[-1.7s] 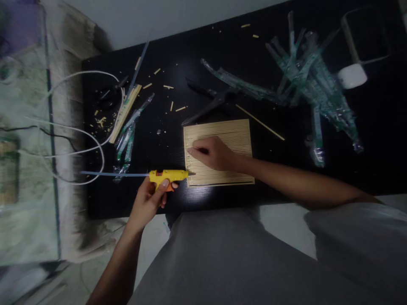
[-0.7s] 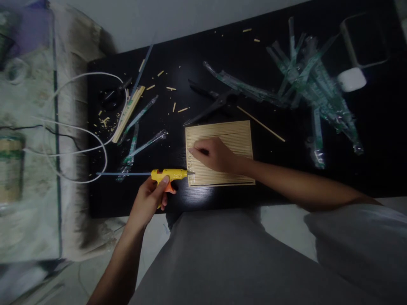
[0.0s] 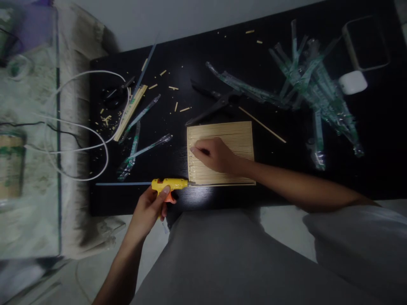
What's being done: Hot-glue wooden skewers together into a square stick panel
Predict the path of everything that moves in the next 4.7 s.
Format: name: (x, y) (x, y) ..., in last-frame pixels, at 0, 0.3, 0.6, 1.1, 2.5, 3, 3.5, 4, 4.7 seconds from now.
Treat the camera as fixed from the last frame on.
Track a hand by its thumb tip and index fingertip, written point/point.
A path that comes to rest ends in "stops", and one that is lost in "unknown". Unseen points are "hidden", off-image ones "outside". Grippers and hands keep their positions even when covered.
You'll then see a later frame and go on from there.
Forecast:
yellow hot glue gun: (169, 185) (169, 176) (168, 172) (169, 184) (149, 170) (147, 169) (156, 164) (159, 155) outside
wooden skewer panel: (221, 154) (221, 154) (221, 154) (221, 154) (221, 154) (221, 154) (221, 154) (221, 155) (206, 34)
left hand: (171, 186)/(170, 198) (172, 176)/(171, 187) (172, 173)/(171, 185) (172, 186)/(170, 197) (149, 175)/(154, 173) (148, 176)/(155, 176) (164, 167)/(168, 162) (167, 157)/(174, 159) (20, 48)/(74, 71)
right hand: (192, 148)/(209, 155) (193, 148)/(209, 155) (193, 148)/(209, 155) (192, 148)/(209, 155) (188, 181)/(191, 181) (191, 158)/(199, 161) (259, 145)/(262, 140) (247, 147)/(246, 141) unknown

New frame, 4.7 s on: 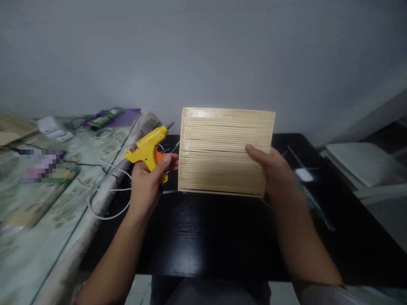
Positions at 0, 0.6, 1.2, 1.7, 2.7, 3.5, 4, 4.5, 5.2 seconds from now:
yellow hot glue gun: (147, 147) (156, 142) (160, 145) (166, 147) (152, 143) (150, 143) (146, 141) stops
wooden skewer panel: (225, 152) (226, 146) (230, 146) (229, 147) (231, 145) stops
left hand: (173, 155)/(174, 157) (184, 152)/(175, 154) (179, 151)/(176, 151) (182, 153)/(179, 153) (175, 149)/(170, 149) (176, 153)/(172, 154) (171, 151)/(169, 152) unknown
right hand: (246, 145)/(238, 144) (243, 139)/(238, 137) (241, 140)/(237, 139) (240, 140)/(239, 139) (243, 140)/(243, 138) stops

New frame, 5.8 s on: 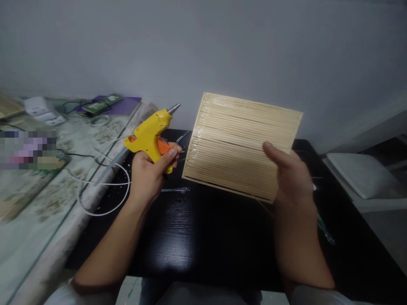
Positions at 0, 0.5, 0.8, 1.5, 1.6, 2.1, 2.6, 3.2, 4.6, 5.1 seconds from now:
yellow hot glue gun: (149, 134) (146, 133) (147, 134) (146, 135) (148, 136) (145, 141) (160, 146) (166, 146) (163, 146) (171, 150)
wooden skewer panel: (239, 146) (239, 146) (239, 145) (239, 146) (239, 146) (246, 142) (242, 148) stops
left hand: (179, 149)/(174, 148) (180, 150)/(167, 145) (181, 151)/(168, 146) (177, 153)/(167, 151) (176, 153)/(170, 153) (177, 152)/(173, 152) (187, 156)/(182, 155) (186, 160)/(182, 155) (187, 157)/(182, 156) (181, 158)/(180, 155)

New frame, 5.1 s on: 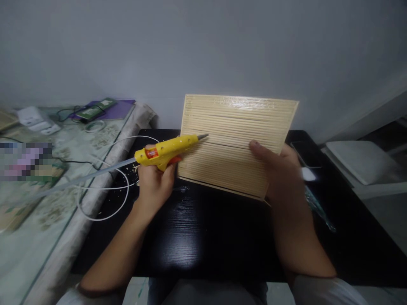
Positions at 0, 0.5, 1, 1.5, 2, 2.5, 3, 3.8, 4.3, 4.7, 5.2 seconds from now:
yellow hot glue gun: (165, 151) (118, 134) (127, 134) (131, 134) (133, 134) (135, 134) (147, 138) (145, 136) (144, 134) (145, 134) (140, 135)
wooden skewer panel: (233, 145) (234, 146) (234, 146) (232, 145) (232, 146) (232, 146) (229, 149) (224, 154) (223, 159) (223, 159) (231, 150)
left hand: (176, 158)/(175, 155) (160, 145)/(145, 142) (166, 147)/(152, 145) (168, 148)/(159, 145) (171, 149)/(159, 148) (173, 151)/(163, 144) (177, 149)/(174, 149) (177, 148)/(169, 152) (177, 144)/(171, 153) (177, 144)/(172, 152) (157, 145)/(163, 148)
right hand: (249, 142)/(247, 139) (250, 140)/(245, 138) (249, 141)/(247, 138) (249, 140)/(245, 138) (249, 140)/(245, 137) (249, 141)/(247, 138) (249, 140)/(243, 137) (246, 138)/(238, 139) (244, 140)/(236, 142) (244, 140)/(236, 143) (255, 135)/(246, 134)

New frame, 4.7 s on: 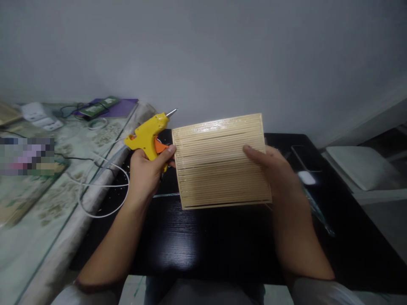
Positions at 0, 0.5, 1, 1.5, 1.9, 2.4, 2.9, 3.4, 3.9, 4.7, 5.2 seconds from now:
yellow hot glue gun: (147, 136) (142, 137) (144, 144) (148, 144) (149, 144) (151, 147) (149, 143) (155, 151) (161, 164) (155, 159) (153, 151)
wooden skewer panel: (222, 162) (230, 153) (234, 149) (235, 150) (236, 150) (237, 149) (232, 156) (235, 153) (239, 147) (233, 152) (230, 156)
left hand: (178, 146)/(172, 154) (157, 146)/(163, 150) (154, 145)/(163, 154) (157, 145)/(161, 160) (158, 144)/(159, 163) (161, 149)/(160, 166) (158, 145)/(165, 156) (164, 154)/(165, 165) (166, 168)/(165, 179) (166, 164)/(165, 170) (165, 155)/(164, 164)
right hand: (242, 144)/(235, 147) (254, 140)/(245, 139) (263, 137)/(253, 133) (263, 138)/(252, 136) (263, 138)/(253, 135) (264, 138)/(254, 134) (258, 141)/(248, 139) (261, 137)/(251, 136) (266, 134)/(252, 131) (259, 137)/(248, 136) (254, 139)/(243, 137)

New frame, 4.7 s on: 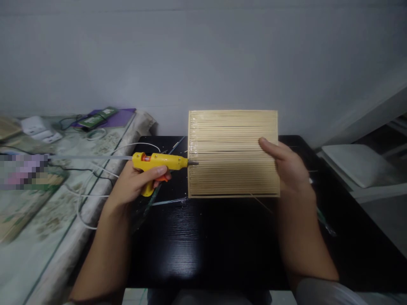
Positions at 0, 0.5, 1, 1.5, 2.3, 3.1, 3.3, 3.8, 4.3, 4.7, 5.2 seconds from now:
yellow hot glue gun: (158, 164) (156, 156) (151, 151) (149, 149) (164, 161) (167, 166) (167, 170) (155, 148) (141, 140) (147, 142) (175, 157)
wooden skewer panel: (233, 153) (231, 157) (227, 162) (227, 167) (237, 152) (241, 145) (245, 141) (237, 143) (212, 170) (211, 206) (202, 229)
left hand: (169, 168)/(167, 175) (167, 159)/(166, 168) (161, 152)/(164, 165) (159, 150)/(162, 162) (175, 165)/(172, 174) (176, 172)/(171, 182) (176, 178)/(171, 185) (162, 151)/(171, 162) (164, 146)/(157, 147) (169, 151)/(163, 152) (193, 173)/(182, 168)
right hand: (257, 138)/(247, 138) (253, 140)/(242, 138) (248, 143)/(240, 143) (246, 146)/(237, 145) (260, 135)/(249, 136) (266, 131)/(250, 132) (271, 129)/(251, 131) (263, 131)/(248, 130) (229, 148)/(220, 152) (218, 178)/(216, 184) (204, 203)/(200, 201)

